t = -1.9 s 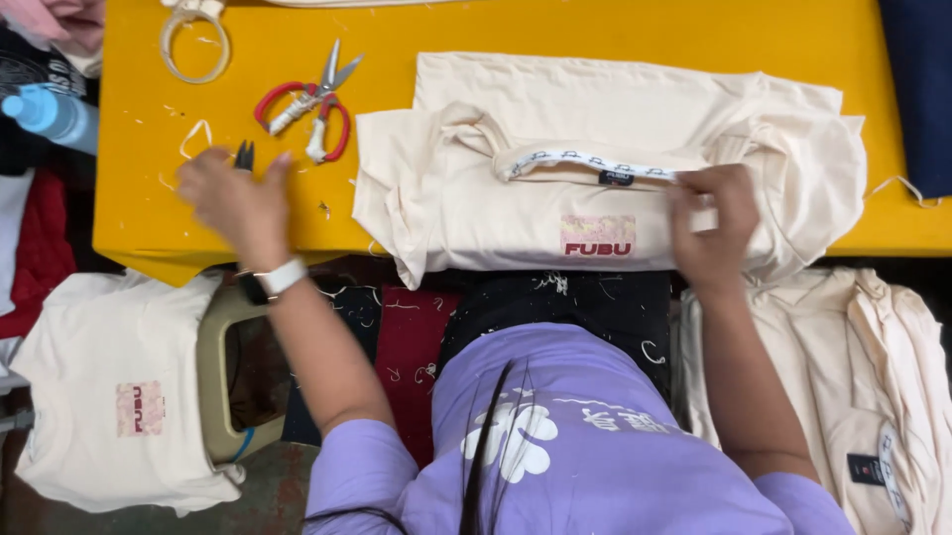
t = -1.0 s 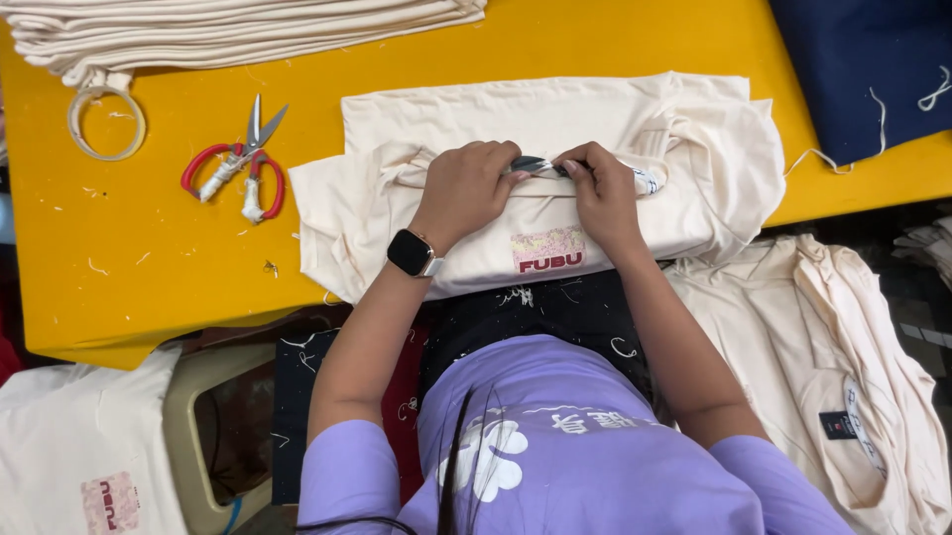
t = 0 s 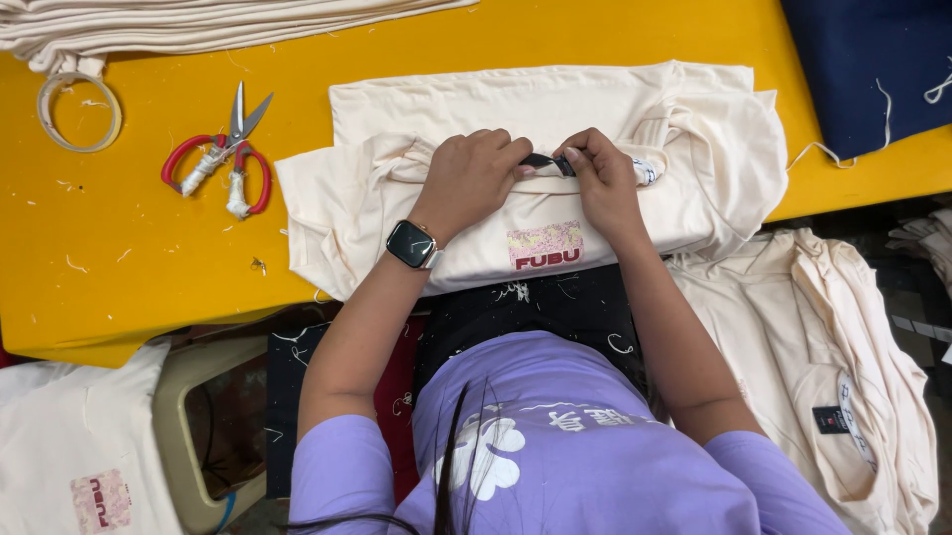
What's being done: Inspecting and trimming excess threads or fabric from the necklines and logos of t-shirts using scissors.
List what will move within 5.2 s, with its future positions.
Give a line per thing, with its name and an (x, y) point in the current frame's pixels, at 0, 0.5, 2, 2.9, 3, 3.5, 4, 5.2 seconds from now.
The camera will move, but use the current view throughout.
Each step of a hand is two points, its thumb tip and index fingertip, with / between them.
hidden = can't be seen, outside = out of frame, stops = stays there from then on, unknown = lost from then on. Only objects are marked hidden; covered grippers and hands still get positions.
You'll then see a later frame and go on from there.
cream FUBU t-shirt: (535, 190) (534, 188) (516, 183) (501, 185) (501, 181) (497, 188) (499, 186) (479, 188)
black thread snips: (535, 159) (524, 146) (629, 194) (603, 160) (595, 187) (597, 194) (611, 200) (577, 184)
left hand: (527, 167)/(524, 154) (517, 154)/(513, 142) (613, 193)/(629, 180) (601, 172)/(603, 158) (585, 194)/(592, 178) (600, 209)/(590, 185) (605, 209)/(599, 189) (575, 201)/(574, 180)
right hand: (572, 149)/(559, 153) (584, 150)/(568, 148) (617, 202)/(629, 198) (607, 213)/(620, 204) (610, 221)/(626, 198) (625, 201)/(623, 202) (628, 192)/(632, 201) (612, 208)/(617, 204)

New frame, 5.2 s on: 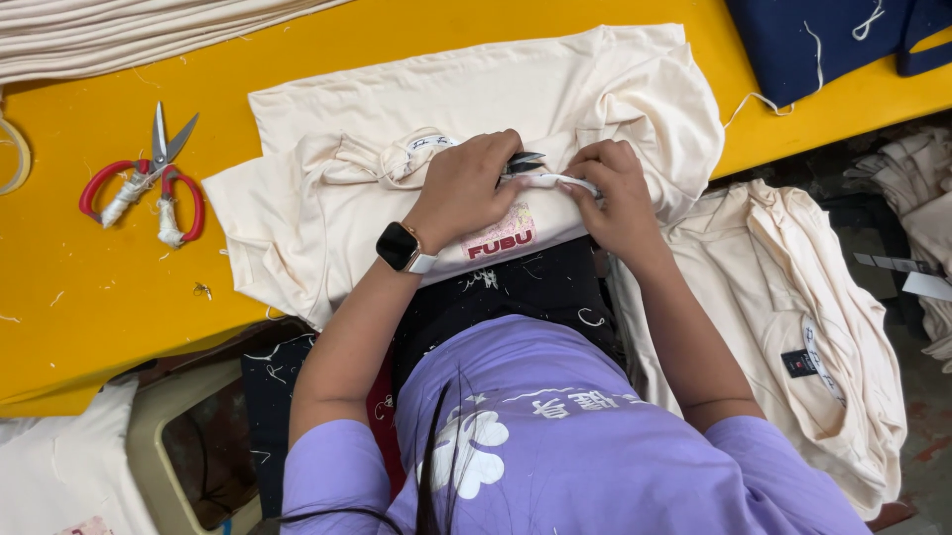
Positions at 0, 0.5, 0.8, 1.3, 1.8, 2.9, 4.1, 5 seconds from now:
cream FUBU t-shirt: (424, 178) (436, 164) (435, 162) (443, 126) (445, 174) (489, 211) (437, 177) (477, 182)
black thread snips: (522, 162) (554, 175) (555, 174) (519, 156) (551, 194) (542, 171) (75, 272) (75, 272)
left hand: (523, 180)/(518, 159) (554, 183)/(544, 165) (554, 179)/(544, 167) (525, 181)/(515, 155) (535, 177)/(543, 180) (537, 175)/(539, 165) (591, 191)/(569, 178) (482, 76)/(457, 100)
right hand: (561, 183)/(566, 177) (559, 193)/(565, 187) (558, 192)/(565, 187) (544, 201)/(552, 177) (554, 187)/(554, 184) (549, 192)/(555, 188) (604, 121)/(607, 128) (561, 173)/(533, 165)

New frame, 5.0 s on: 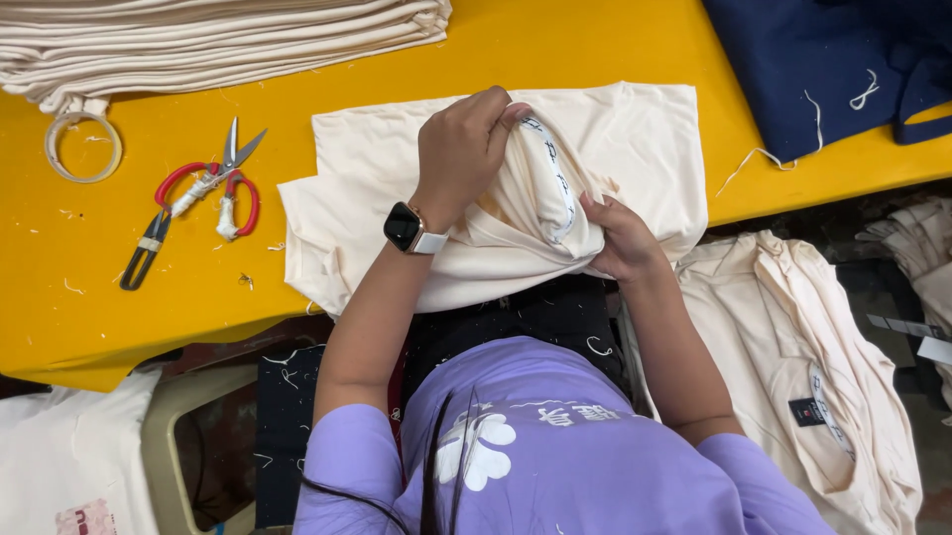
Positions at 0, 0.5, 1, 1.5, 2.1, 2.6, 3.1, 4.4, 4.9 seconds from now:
cream FUBU t-shirt: (506, 201) (509, 197) (498, 200) (524, 195) (471, 209) (498, 211) (541, 157) (497, 179) (481, 178)
left hand: (519, 107)/(496, 126) (484, 197)/(462, 203) (425, 174)/(400, 152) (386, 222)/(366, 157) (339, 205)/(318, 158) (285, 233)/(237, 188) (333, 11)/outside (490, 133)/(452, 95) (430, 174)/(433, 149)
right hand: (581, 200)/(556, 193) (591, 172)/(560, 166) (570, 171)/(571, 162) (434, 175)/(412, 181) (463, 195)/(465, 192) (638, 189)/(693, 187) (781, 82)/(766, 68) (600, 100)/(582, 64) (545, 181)/(549, 172)

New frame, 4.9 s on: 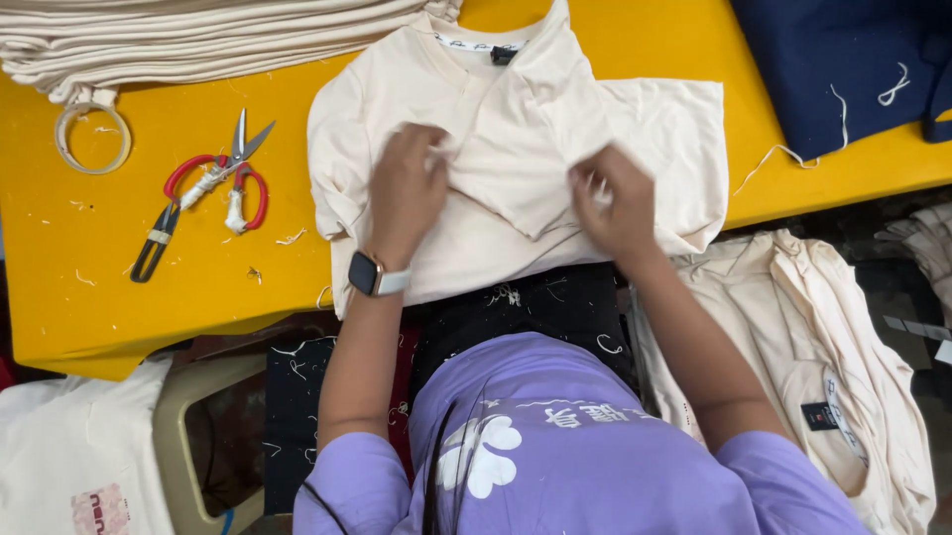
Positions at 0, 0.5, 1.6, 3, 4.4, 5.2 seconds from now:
cream FUBU t-shirt: (498, 171) (514, 166) (492, 159) (479, 169) (487, 156) (471, 162)
red-handled scissors: (229, 169) (229, 169) (229, 169) (225, 173) (556, 111) (530, 112)
left hand: (445, 165)/(450, 140) (497, 199)/(512, 180) (474, 212)/(464, 161) (236, 207)/(196, 180) (593, 144)/(564, 122) (565, 146)/(540, 126)
right hand: (564, 175)/(568, 166) (608, 231)/(628, 231) (696, 205)/(661, 185) (570, 202)/(620, 98) (594, 171)/(628, 125) (582, 177)/(620, 126)

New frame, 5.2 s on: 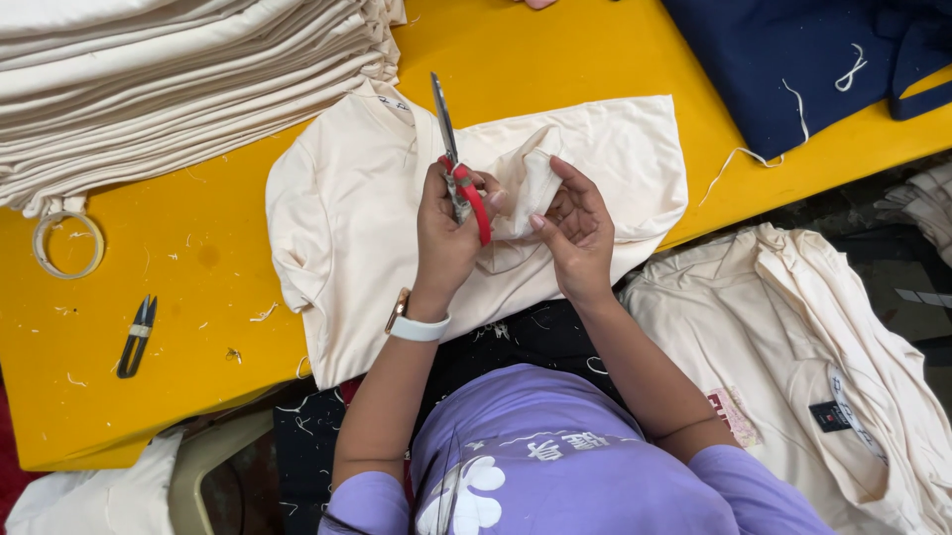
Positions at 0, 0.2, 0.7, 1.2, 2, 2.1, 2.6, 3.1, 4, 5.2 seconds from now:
cream FUBU t-shirt: (416, 223) (428, 208) (443, 214) (443, 219) (439, 219) (444, 220) (447, 224) (449, 224) (476, 203) (492, 189)
red-handled scissors: (457, 175) (471, 231) (484, 252) (490, 255) (480, 249) (476, 261) (497, 268) (502, 265) (542, 225) (551, 211)
left hand: (503, 196)/(476, 180) (484, 258)/(465, 223) (478, 287)/(475, 250) (484, 290)/(483, 257) (507, 271)/(480, 246) (494, 288)/(471, 256) (492, 303)/(490, 269) (494, 301)/(498, 269) (523, 267)/(524, 235) (532, 254)/(528, 221)
right hand: (531, 218)/(559, 163) (535, 217)/(563, 163) (527, 223)/(556, 166) (525, 227)/(554, 170) (539, 216)/(558, 179) (541, 218)/(561, 177) (538, 228)/(568, 171) (537, 225)/(570, 167) (568, 190)/(598, 137) (571, 181)/(598, 130)

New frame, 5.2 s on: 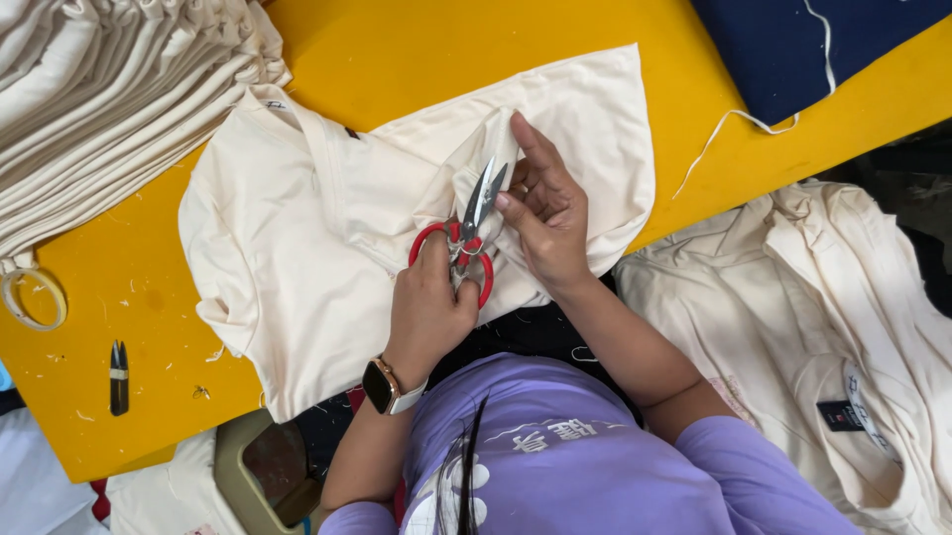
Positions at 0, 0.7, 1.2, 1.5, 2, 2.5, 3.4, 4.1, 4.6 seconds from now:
cream FUBU t-shirt: (394, 223) (400, 201) (402, 200) (400, 202) (405, 210) (380, 228) (325, 291) (346, 257) (333, 255)
red-handled scissors: (464, 245) (459, 242) (458, 241) (459, 240) (464, 238) (355, 307) (379, 357) (393, 317) (380, 305)
left hand: (465, 279)/(458, 239) (462, 274)/(453, 251) (462, 272)/(455, 251) (462, 272)/(455, 255) (469, 272)/(460, 245) (417, 313)/(374, 281) (389, 387)/(366, 337) (403, 358)/(398, 309) (387, 332)/(391, 298)
right hand: (494, 194)/(523, 123) (494, 192)/(517, 122) (496, 189)/(519, 120) (496, 191)/(518, 124) (506, 190)/(530, 120) (480, 265)/(505, 175) (436, 313)/(456, 234) (462, 228)/(469, 183) outside

